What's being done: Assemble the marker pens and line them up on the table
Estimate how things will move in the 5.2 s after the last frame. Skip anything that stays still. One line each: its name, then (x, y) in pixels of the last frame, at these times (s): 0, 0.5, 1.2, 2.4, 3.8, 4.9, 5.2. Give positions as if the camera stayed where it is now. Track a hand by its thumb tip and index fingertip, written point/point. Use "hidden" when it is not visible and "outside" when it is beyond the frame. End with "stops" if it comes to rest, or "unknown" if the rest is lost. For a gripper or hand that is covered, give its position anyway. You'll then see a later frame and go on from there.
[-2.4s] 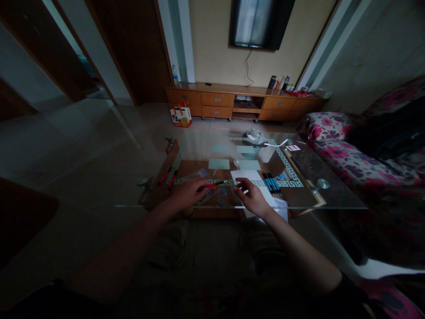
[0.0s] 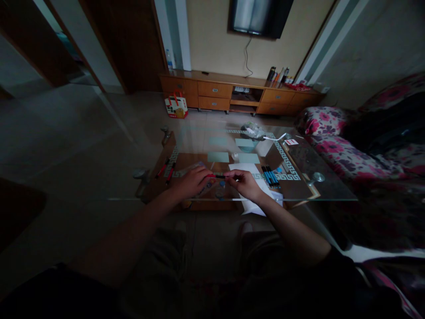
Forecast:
right hand: (226, 179)/(223, 177) (224, 169)/(222, 169) (225, 170)/(224, 179) (221, 174)/(222, 182) (221, 178)/(221, 177) stops

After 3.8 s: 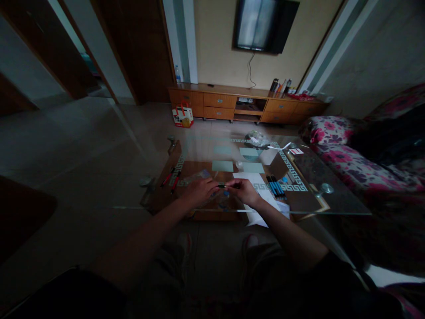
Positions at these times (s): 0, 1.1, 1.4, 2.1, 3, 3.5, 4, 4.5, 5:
right hand: (226, 189)/(226, 187) (227, 185)/(228, 191) (227, 188)/(227, 188) (227, 187)/(228, 190) (246, 190)/(244, 190) (245, 191)/(243, 188) (225, 190)/(225, 188) (222, 194)/(224, 195) (222, 195)/(223, 196)

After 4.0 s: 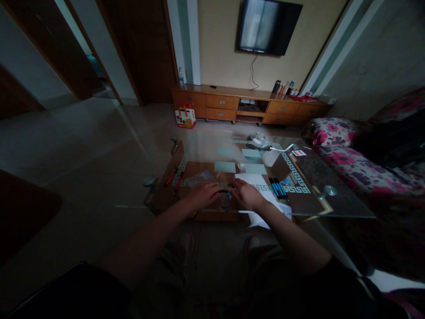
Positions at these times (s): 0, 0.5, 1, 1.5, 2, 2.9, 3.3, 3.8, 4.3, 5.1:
short black pen piece: hidden hidden hidden (227, 190) (233, 189) (247, 190) stops
left hand: (219, 194)/(223, 192) (219, 195)/(220, 194) (221, 195)/(221, 194) (220, 195)/(220, 194) (215, 193)/(215, 193) stops
right hand: (230, 190)/(230, 188) (227, 194)/(228, 195) (227, 194)/(227, 196) (227, 195)/(229, 195) (233, 192)/(234, 192) (252, 190)/(248, 188) (254, 192)/(247, 186) stops

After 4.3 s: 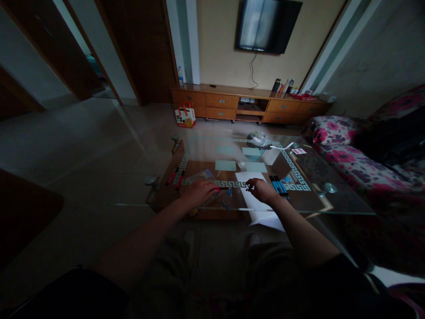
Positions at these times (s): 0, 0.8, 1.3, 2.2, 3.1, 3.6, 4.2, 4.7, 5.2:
right hand: (252, 190)/(247, 184) (253, 191)/(247, 185) (239, 186)/(236, 181) (231, 193)/(231, 195) (231, 192)/(233, 196) (232, 193)/(233, 195) (232, 189)/(234, 192) stops

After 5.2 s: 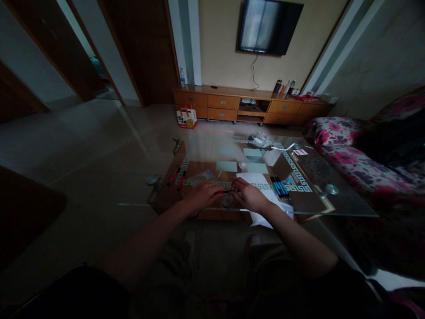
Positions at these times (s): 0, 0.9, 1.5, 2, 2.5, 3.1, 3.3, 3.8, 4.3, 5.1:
black pen grip sleeve: (228, 191) (227, 191) (227, 190) (230, 185) (235, 181) (251, 189) (251, 189) (251, 188) (251, 189) hidden
right hand: (233, 193)/(233, 191) (233, 193)/(233, 192) (233, 191)/(233, 190) (235, 184)/(235, 183) (241, 178)/(241, 179) (259, 187)/(256, 185) (258, 189)/(254, 187) (257, 190)/(253, 187) (260, 192)/(254, 183) (234, 190)/(233, 184)

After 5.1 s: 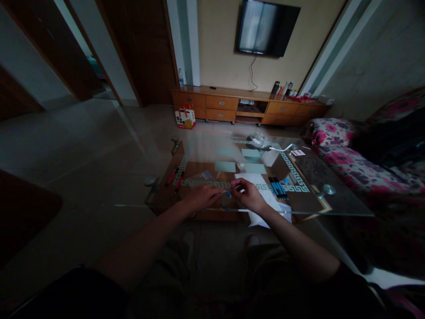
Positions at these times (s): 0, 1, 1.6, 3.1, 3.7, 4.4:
left hand: (221, 196)/(226, 192) (220, 196)/(227, 192) (220, 196)/(227, 191) (219, 197)/(226, 193) (220, 196)/(226, 192) (221, 189)/(224, 180)
right hand: (232, 191)/(232, 185) (238, 184)/(239, 178) (237, 183)/(237, 181) (246, 192)/(238, 185) (244, 189)/(239, 183) (230, 197)/(221, 187)

